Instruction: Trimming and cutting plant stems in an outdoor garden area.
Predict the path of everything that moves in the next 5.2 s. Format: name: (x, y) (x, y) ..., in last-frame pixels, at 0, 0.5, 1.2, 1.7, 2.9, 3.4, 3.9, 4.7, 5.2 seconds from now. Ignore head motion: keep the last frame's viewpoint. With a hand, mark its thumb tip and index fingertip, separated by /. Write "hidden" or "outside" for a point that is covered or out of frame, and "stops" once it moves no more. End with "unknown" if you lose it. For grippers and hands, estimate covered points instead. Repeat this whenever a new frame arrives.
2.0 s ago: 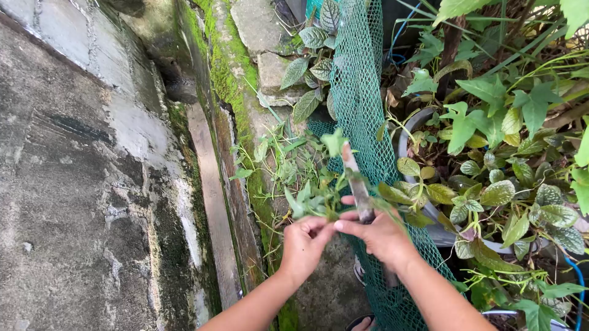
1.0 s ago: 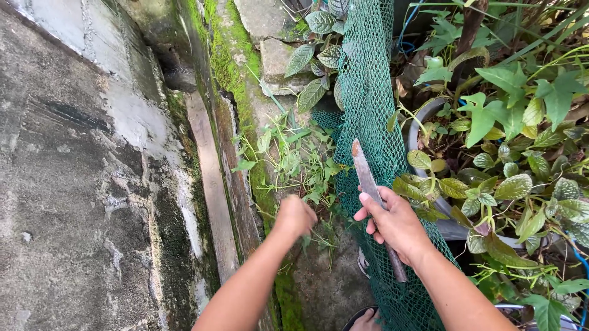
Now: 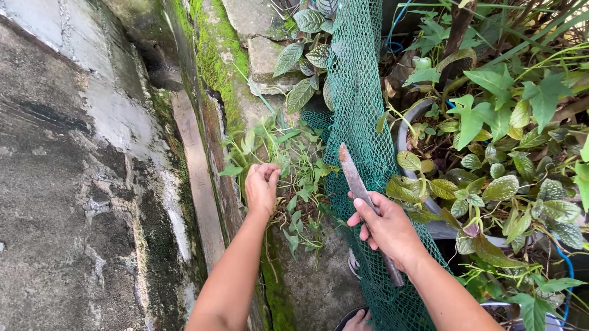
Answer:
rusty knife: (370, 213) (391, 197) (388, 191) (392, 188) (402, 180) (411, 177) (401, 196) (382, 208) (384, 215)
bunch of green vine cuttings: (272, 165) (361, 165) (361, 160) (362, 162) (375, 161) (373, 177) (369, 158) (396, 142) (400, 145)
left hand: (277, 173)/(276, 170) (358, 204)/(362, 197) (357, 206)/(360, 197) (329, 185)/(325, 170) (320, 161)/(315, 114) (312, 175)/(311, 170) (301, 119)/(299, 114) (358, 174)/(359, 170) (358, 178)/(362, 170)
right hand: (357, 203)/(350, 197) (371, 194)/(370, 187) (369, 196)/(367, 185) (373, 192)/(371, 181) (381, 188)/(380, 175) (388, 183)/(388, 170) (411, 174)/(383, 189) (376, 169)/(369, 194) (376, 169)/(375, 200)

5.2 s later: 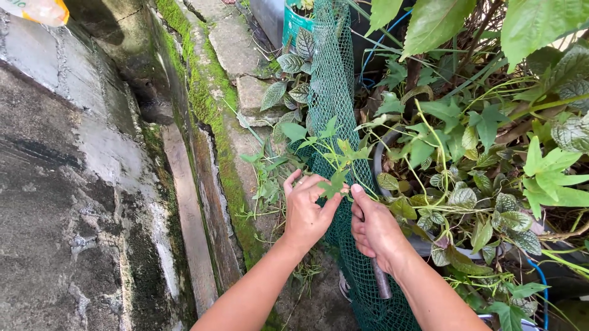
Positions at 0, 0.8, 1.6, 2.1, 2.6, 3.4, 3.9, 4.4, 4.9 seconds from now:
rusty knife: (368, 230) (368, 230) (394, 201) (393, 203) (377, 207) (356, 223) (359, 225) (352, 234) (343, 224)
bunch of green vine cuttings: (368, 165) (371, 161) (391, 156) (389, 155) (383, 152) (396, 182) (397, 192) (389, 191) (372, 178)
left hand: (341, 195)/(344, 188) (321, 170)/(314, 169) (296, 175)/(305, 142) (324, 196)/(319, 182) (311, 183)/(317, 183) (333, 196)/(336, 210) (342, 199)/(339, 200) (300, 180)/(299, 190) (302, 175)/(295, 149)
right hand: (357, 186)/(359, 216) (356, 187)/(362, 219) (383, 170)/(382, 175) (389, 168)/(391, 176) (354, 197)/(364, 179) (346, 191)/(344, 217) (349, 189)/(354, 216) (335, 198)/(346, 227) (330, 226)/(348, 223)

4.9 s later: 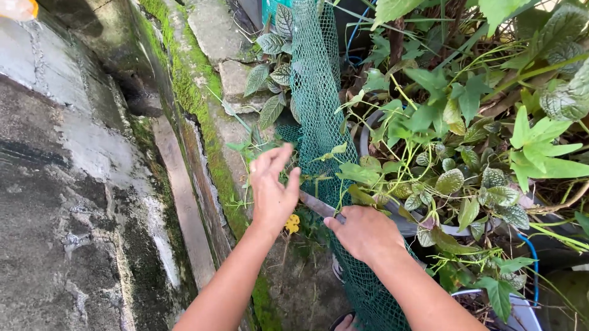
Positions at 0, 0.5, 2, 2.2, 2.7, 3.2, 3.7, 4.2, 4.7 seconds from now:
rusty knife: (341, 218) (347, 215) (373, 181) (374, 181) (371, 179) (385, 180) (381, 196) (378, 194) (375, 196)
bunch of green vine cuttings: (368, 170) (357, 141) (376, 165) (376, 165) (377, 163) (381, 162) stops
tangled pile of leafy vines: (262, 170) (262, 170) (262, 170) (262, 170) (262, 170) (262, 170) (283, 200) (288, 186) (288, 188)
left hand: (296, 169)/(288, 143) (325, 174)/(327, 168) (324, 199)/(319, 185) (336, 262)/(334, 266) (328, 247)/(328, 245) (317, 237)/(323, 235) (302, 178)/(305, 171) (292, 137)/(290, 133) (300, 148)/(304, 141)
right hand: (327, 220)/(346, 217) (319, 237)/(348, 217) (341, 181)/(346, 179) (341, 180)/(347, 178) (340, 183)/(342, 178) (354, 173)/(355, 173) (363, 169)/(364, 172) (358, 175)/(355, 176) (353, 176)/(353, 180)

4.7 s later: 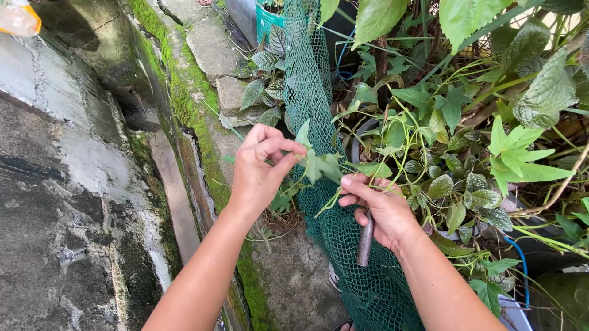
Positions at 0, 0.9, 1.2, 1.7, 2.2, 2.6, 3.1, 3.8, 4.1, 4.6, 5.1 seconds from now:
rusty knife: (370, 198) (361, 188) (369, 185) (368, 190) (374, 187) (373, 189) (366, 203) (370, 191) (368, 193) (372, 193) (373, 193)
bunch of green vine cuttings: (377, 165) (365, 165) (365, 166) (363, 167) (367, 169) (367, 171) (361, 175) (358, 173) (359, 171) stops
tangled pile of leafy vines: (285, 188) (264, 180) (264, 180) (264, 180) (264, 180) (264, 180) (264, 180) (264, 180) (264, 180) (264, 180) (271, 179)
left hand: (296, 154)/(300, 147) (317, 168)/(321, 157) (326, 175)/(330, 166) (335, 183)/(334, 168) (336, 203)/(337, 182) (334, 189)/(335, 190) (337, 202)/(337, 194) (274, 172)/(276, 164) (280, 221)/(291, 220) (268, 181)/(270, 173) (254, 173)/(260, 162)
right hand: (348, 180)/(348, 183) (331, 193)/(331, 190) (339, 184)/(338, 183) (344, 179)/(340, 182) (353, 179)/(353, 181) (348, 183)/(348, 181) (340, 192)/(340, 199) (341, 189)/(342, 194) (342, 188)/(341, 195) (345, 186)/(347, 194) (348, 186)/(350, 192)

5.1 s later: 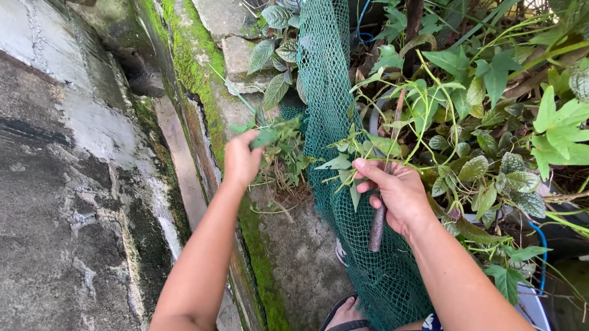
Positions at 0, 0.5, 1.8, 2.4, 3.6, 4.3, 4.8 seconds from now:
rusty knife: (387, 172) (385, 173) (389, 175) (385, 184) (390, 146) (436, 148) outside
bunch of green vine cuttings: (377, 147) (374, 148) (380, 120) (405, 121) (373, 131) (416, 106) outside
left hand: (260, 146)/(266, 135) (258, 139)/(261, 139) (340, 174)/(358, 160) (353, 170)/(326, 118) (359, 183)/(362, 176) (397, 182)/(393, 176) outside
right hand: (360, 163)/(361, 170) (358, 165)/(361, 173) (364, 164)/(361, 172) (369, 156)/(365, 162) (368, 176)/(368, 166) (408, 164)/(413, 165) outside

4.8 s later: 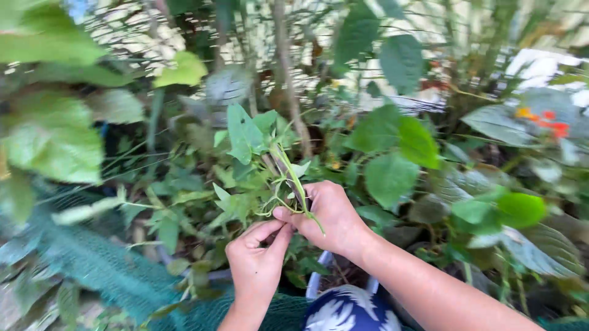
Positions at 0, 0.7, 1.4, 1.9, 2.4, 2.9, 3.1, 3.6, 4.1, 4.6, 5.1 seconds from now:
rusty knife: (290, 184) outside outside outside outside outside outside outside outside outside hidden
bunch of green vine cuttings: (267, 170) outside outside outside outside outside outside outside outside outside outside
left hand: (289, 227)/(285, 222) outside outside outside outside outside outside outside outside outside outside
right hand: (279, 215)/(285, 218) outside outside outside outside outside outside outside outside outside outside

